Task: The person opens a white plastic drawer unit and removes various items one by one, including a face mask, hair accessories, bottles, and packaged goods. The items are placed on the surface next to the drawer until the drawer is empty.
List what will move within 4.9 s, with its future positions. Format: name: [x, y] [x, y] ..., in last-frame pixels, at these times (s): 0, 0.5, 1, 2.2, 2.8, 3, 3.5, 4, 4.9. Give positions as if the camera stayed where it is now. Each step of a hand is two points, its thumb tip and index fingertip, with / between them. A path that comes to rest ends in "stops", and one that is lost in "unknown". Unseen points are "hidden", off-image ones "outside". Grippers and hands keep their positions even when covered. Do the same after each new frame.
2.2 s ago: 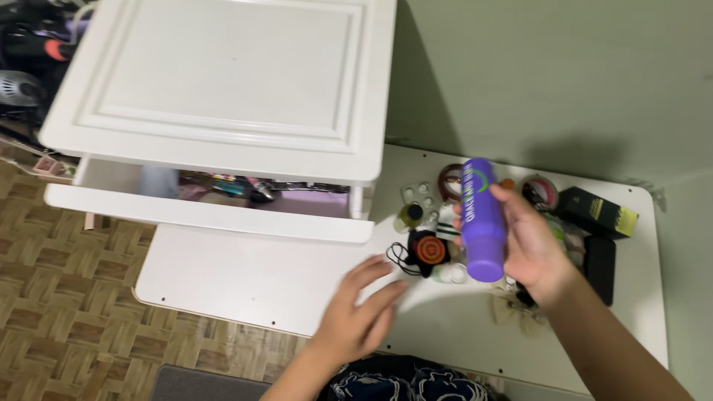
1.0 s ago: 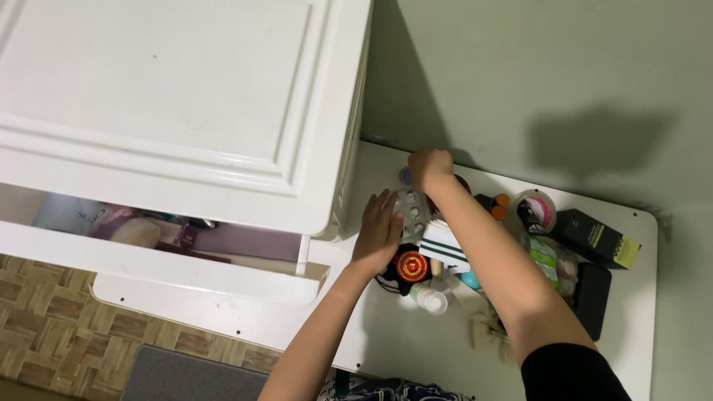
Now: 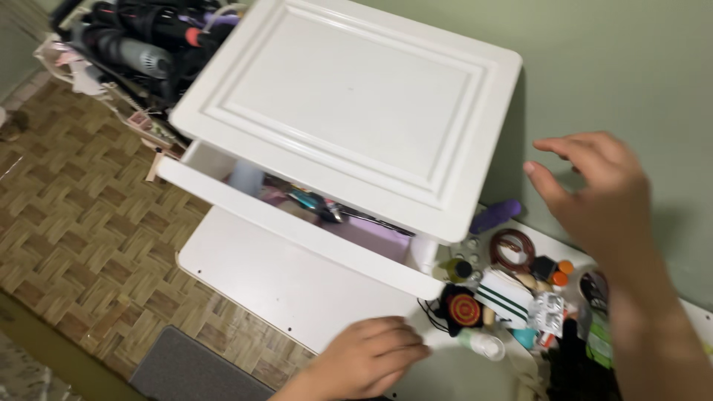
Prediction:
light blue bottle: [246, 178] [246, 178] [246, 178] [241, 194] [575, 306] [564, 317] [590, 382] outside outside
white plastic drawer: [303, 218] [303, 218] [300, 239] [316, 237] [310, 210] stops
left hand: [402, 357]/[422, 344] [268, 242]/[232, 186] [264, 242]/[238, 197] [261, 235]/[234, 198] [275, 244]/[250, 198] [398, 341]/[401, 303] [560, 387]/[561, 332] outside/[597, 381] outside/[587, 390]
right hand: [526, 170]/[538, 150] [286, 210]/[254, 186] [270, 220]/[227, 188] [306, 226]/[290, 209] [660, 357]/[631, 305] [614, 375]/[578, 325] [522, 388]/[530, 356] outside outside

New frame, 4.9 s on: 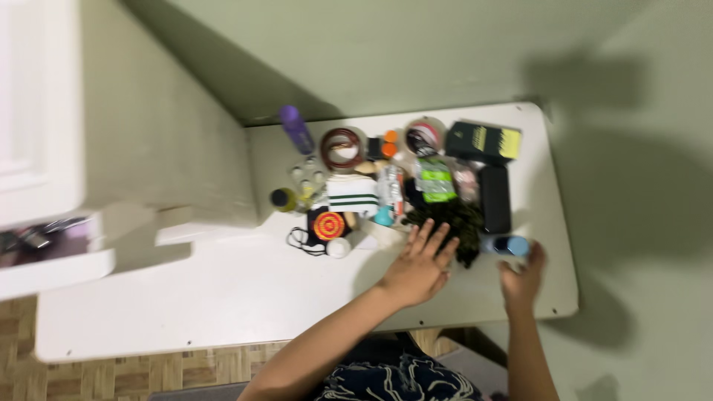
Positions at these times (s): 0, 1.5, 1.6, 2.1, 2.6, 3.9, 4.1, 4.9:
yellow bottle with black cap: hidden hidden hidden hidden hidden outside outside [169, 296]
white plastic drawer: [28, 258] [8, 280] [6, 281] outside stops
left hand: [448, 275]/[455, 239] outside outside outside outside [0, 323]/outside [1, 322]/outside [79, 350]/outside
right hand: [502, 262]/[537, 242] [87, 313]/[110, 216] [80, 313]/[98, 214] [56, 284]/[98, 194] [97, 229]/[112, 183] [10, 282]/outside [29, 293]/[12, 274] [287, 298]/[275, 264]

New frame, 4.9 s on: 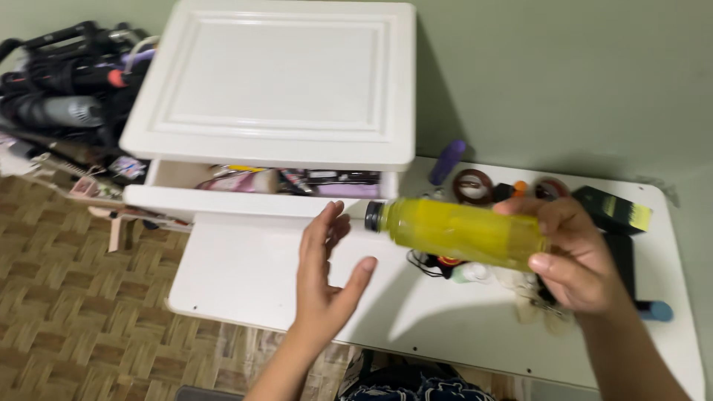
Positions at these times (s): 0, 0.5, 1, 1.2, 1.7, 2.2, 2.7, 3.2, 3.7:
yellow bottle with black cap: [462, 233] [538, 262] [614, 276] [649, 263] [654, 283] [644, 288] [690, 291] hidden hidden
white plastic drawer: [265, 194] [265, 194] [265, 194] [265, 194] [265, 194] [265, 194] [265, 194] [254, 186] [250, 204]
left hand: [369, 258]/[334, 207] [513, 265]/[498, 218] [610, 294]/[616, 257] [628, 282]/[634, 241] [575, 289]/[581, 256] [536, 288]/[567, 271] [280, 218]/[258, 179] [276, 203]/[255, 172] [267, 226]/[251, 195]
right hand: [536, 261]/[542, 231] [536, 310]/[531, 262] [576, 295]/[599, 260] [621, 281]/[650, 253] [637, 284]/[668, 278] [633, 292]/[674, 285] [487, 190]/[493, 158] [343, 173]/[343, 137] [344, 160]/[349, 128]

